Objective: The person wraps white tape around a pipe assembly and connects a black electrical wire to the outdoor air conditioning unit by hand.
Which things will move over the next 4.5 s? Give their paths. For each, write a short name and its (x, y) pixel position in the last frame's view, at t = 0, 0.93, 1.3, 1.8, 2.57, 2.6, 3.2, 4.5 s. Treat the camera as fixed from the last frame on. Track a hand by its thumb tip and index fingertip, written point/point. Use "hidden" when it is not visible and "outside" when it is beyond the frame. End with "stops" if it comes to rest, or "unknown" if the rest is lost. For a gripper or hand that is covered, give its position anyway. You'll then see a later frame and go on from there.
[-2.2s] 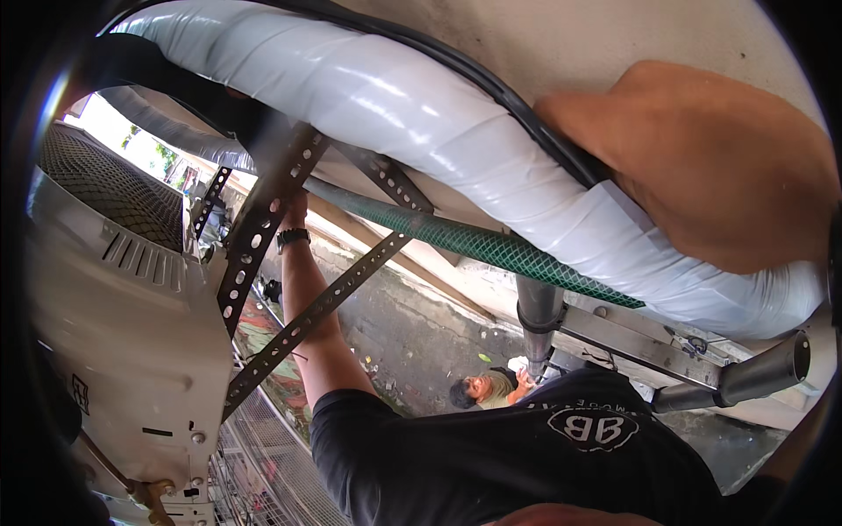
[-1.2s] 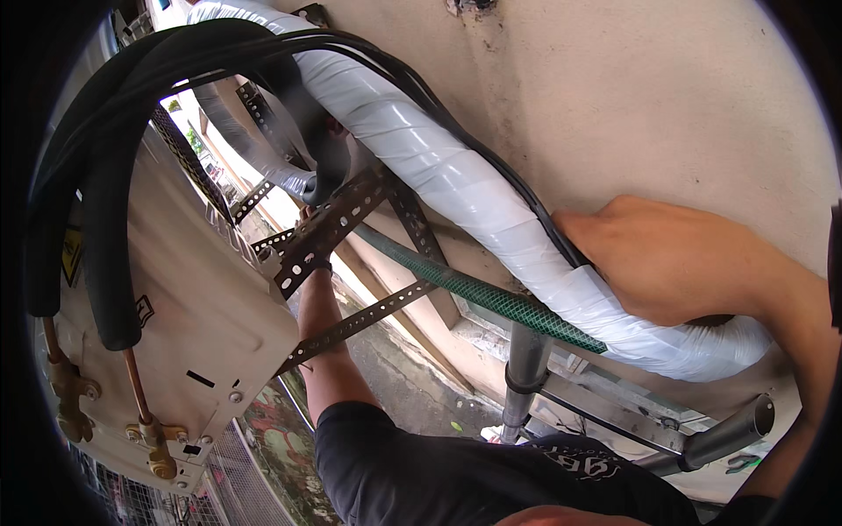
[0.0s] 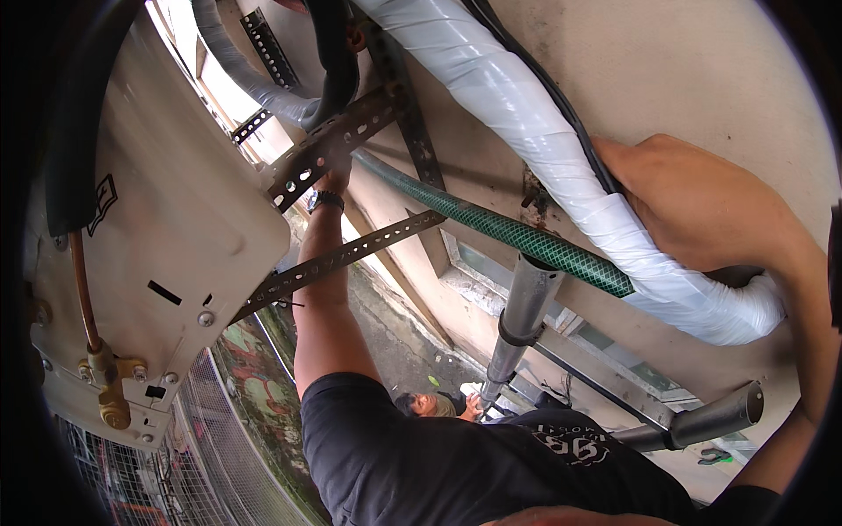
left hand: (340, 153)/(335, 135) (476, 370)/(476, 367) (540, 418)/(546, 415) (542, 219)/(535, 188) (570, 176)/(565, 137) (564, 172)/(561, 140) (548, 153)/(542, 129) (554, 161)/(535, 144)
right hand: (631, 210)/(601, 178) (609, 183)/(598, 179) (599, 193)/(586, 165) (610, 152)/(583, 132) (604, 162)/(586, 143) (603, 165)/(585, 142) (613, 172)/(586, 152) (607, 185)/(578, 138)

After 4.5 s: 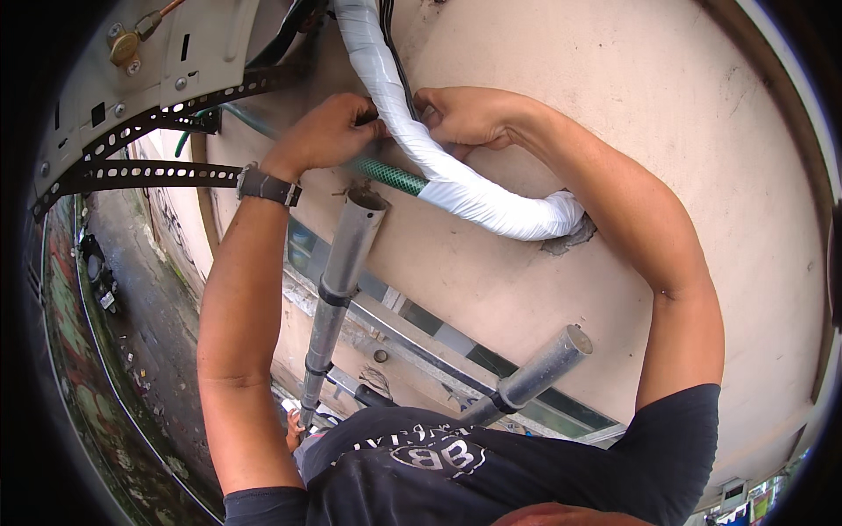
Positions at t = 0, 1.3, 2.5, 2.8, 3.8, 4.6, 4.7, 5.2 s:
roll of white wrapping tape: hidden (435, 132) (424, 128) (424, 131) (435, 128) (446, 112) (451, 100) (451, 83)
left hand: (391, 130)/(382, 125) (380, 122)/(378, 114) (414, 103)/(413, 105) (411, 101)/(407, 101) (414, 100)/(418, 93) (425, 87)/(425, 96) (426, 75)/(427, 92) (408, 58)/(426, 85)
right hand: (422, 143)/(411, 124) (445, 133)/(442, 129) (443, 138)/(433, 125) (437, 134)/(436, 126) (435, 127)/(436, 122) (430, 118)/(451, 123) (437, 104)/(458, 110) (434, 68)/(445, 89)

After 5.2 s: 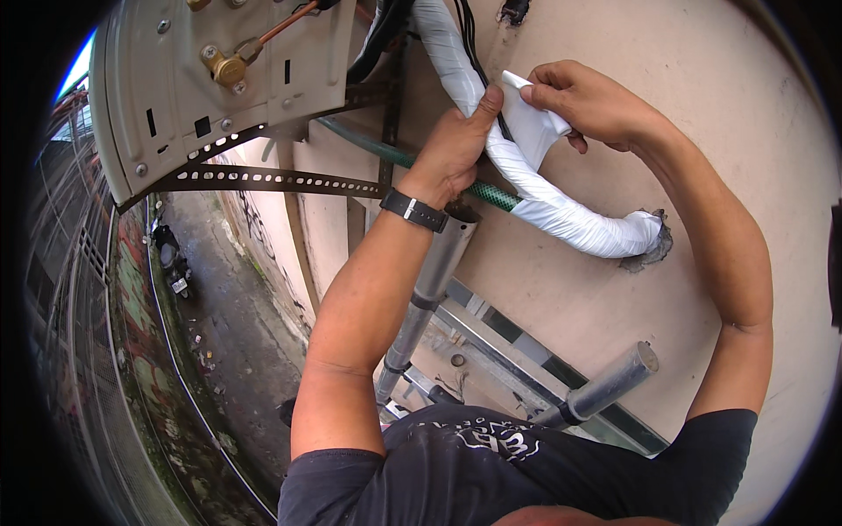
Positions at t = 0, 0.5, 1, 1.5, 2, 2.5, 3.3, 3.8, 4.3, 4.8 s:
roll of white wrapping tape: (535, 105) (457, 105) (438, 142) (471, 132) (503, 123) (508, 126) (514, 122) (524, 124) (527, 105) (514, 93)
left hand: (495, 82)/(511, 104) (455, 106)/(462, 116) (443, 127)/(438, 123) (471, 118)/(472, 113) (501, 91)/(493, 100) (497, 97)/(492, 94) (496, 96)/(493, 90) (502, 96)/(499, 91) (508, 97)/(505, 91) (509, 104)/(508, 98)
right hand: (519, 92)/(530, 111) (465, 143)/(476, 124) (501, 132)/(485, 124) (486, 135)/(474, 121) (506, 114)/(498, 111) (496, 112)/(495, 112) (504, 114)/(501, 90) (510, 103)/(508, 101) (519, 91)/(515, 107) (509, 76)/(521, 69)

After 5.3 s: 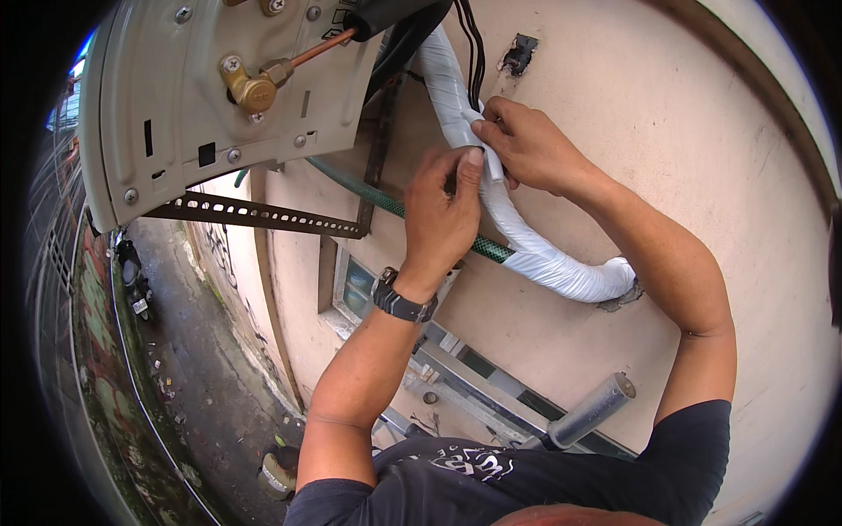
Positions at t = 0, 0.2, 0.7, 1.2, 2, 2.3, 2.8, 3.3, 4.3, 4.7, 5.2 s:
roll of white wrapping tape: (488, 155) (485, 162) (462, 150) (454, 163) (416, 147) (414, 150) (409, 148) (433, 129) (484, 91) (483, 70) (459, 128)
left hand: (473, 154)/(454, 144) (478, 145)/(470, 145) (459, 120)/(472, 123) (452, 136)/(455, 149) (421, 145)/(410, 145) (423, 149)/(412, 140) (416, 142)/(410, 132) (470, 132)/(470, 126) (476, 98)/(469, 96) (467, 100)/(466, 95) (433, 103)/(432, 91)
right hand: (476, 123)/(489, 137) (477, 127)/(480, 137) (463, 134)/(467, 139) (454, 149)/(461, 133) (455, 148)/(443, 138) (453, 149)/(439, 128) (452, 149)/(445, 127) (477, 140)/(460, 125) (478, 88)/(491, 77) (481, 64)/(496, 61) (440, 98)/(460, 91)

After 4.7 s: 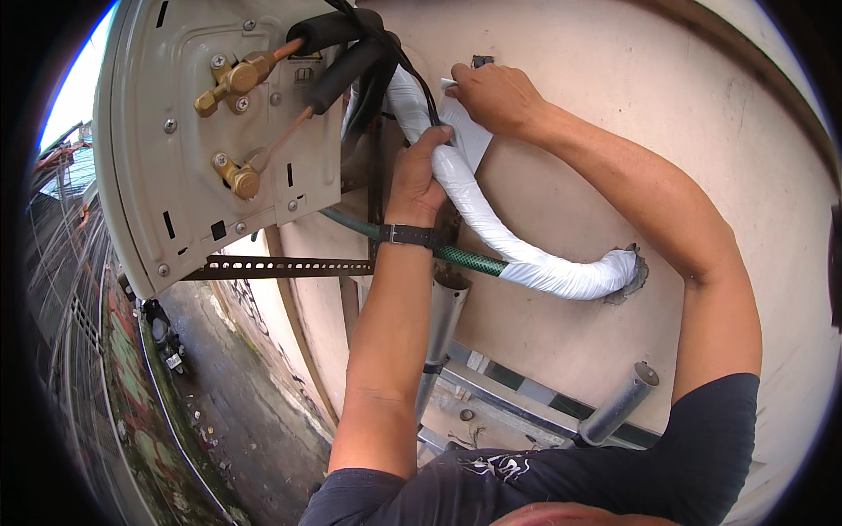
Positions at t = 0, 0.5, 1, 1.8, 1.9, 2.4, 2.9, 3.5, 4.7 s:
roll of white wrapping tape: (458, 97) (444, 159) (409, 149) hidden hidden hidden (451, 82) (455, 119) (416, 114)
left hand: (448, 129)/(447, 125) (417, 140)/(416, 127) (412, 130)/(417, 129) (432, 141)/(427, 132) (433, 138)/(429, 130) (438, 120)/(436, 119) (456, 126)/(451, 119) (438, 103)/(425, 111) (423, 111)/(418, 111)
right hand: (455, 93)/(468, 86) (420, 135)/(439, 124) (423, 155)/(422, 144) (455, 132)/(424, 115) (450, 130)/(421, 112) (446, 102)/(452, 92) (455, 76)/(461, 86) (440, 100)/(441, 111) (423, 123)/(423, 119)

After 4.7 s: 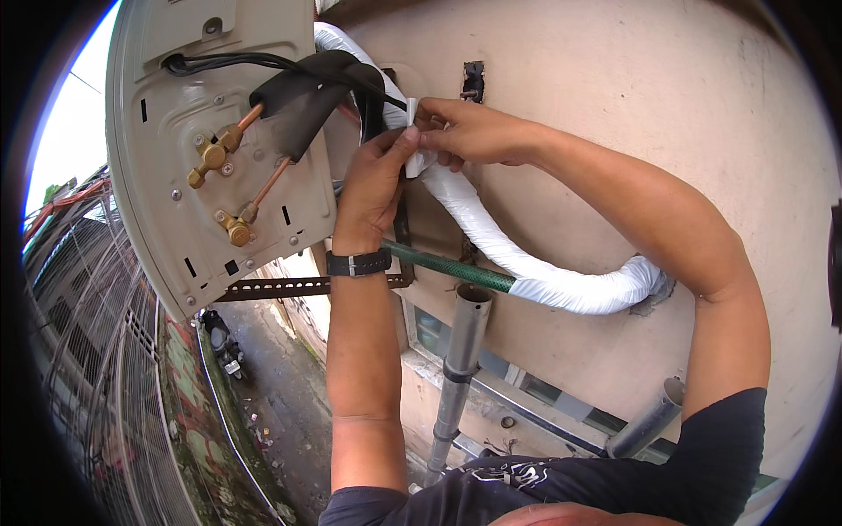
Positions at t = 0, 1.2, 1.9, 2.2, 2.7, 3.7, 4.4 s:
roll of white wrapping tape: (413, 134) (413, 100) (425, 95) (410, 89) (404, 80) (434, 62) (396, 101)
left hand: (417, 131)/(417, 130) (406, 109)/(382, 95) (418, 100)/(408, 96) (408, 89)/(408, 97) (402, 85)/(405, 87) (443, 116)/(407, 83) (404, 105)/(401, 109)
right hand: (419, 143)/(423, 137) (422, 88)/(412, 86) (419, 90)/(412, 87) (423, 98)/(419, 86) (416, 86)/(411, 71) (436, 64)/(438, 58) (414, 103)/(409, 98)

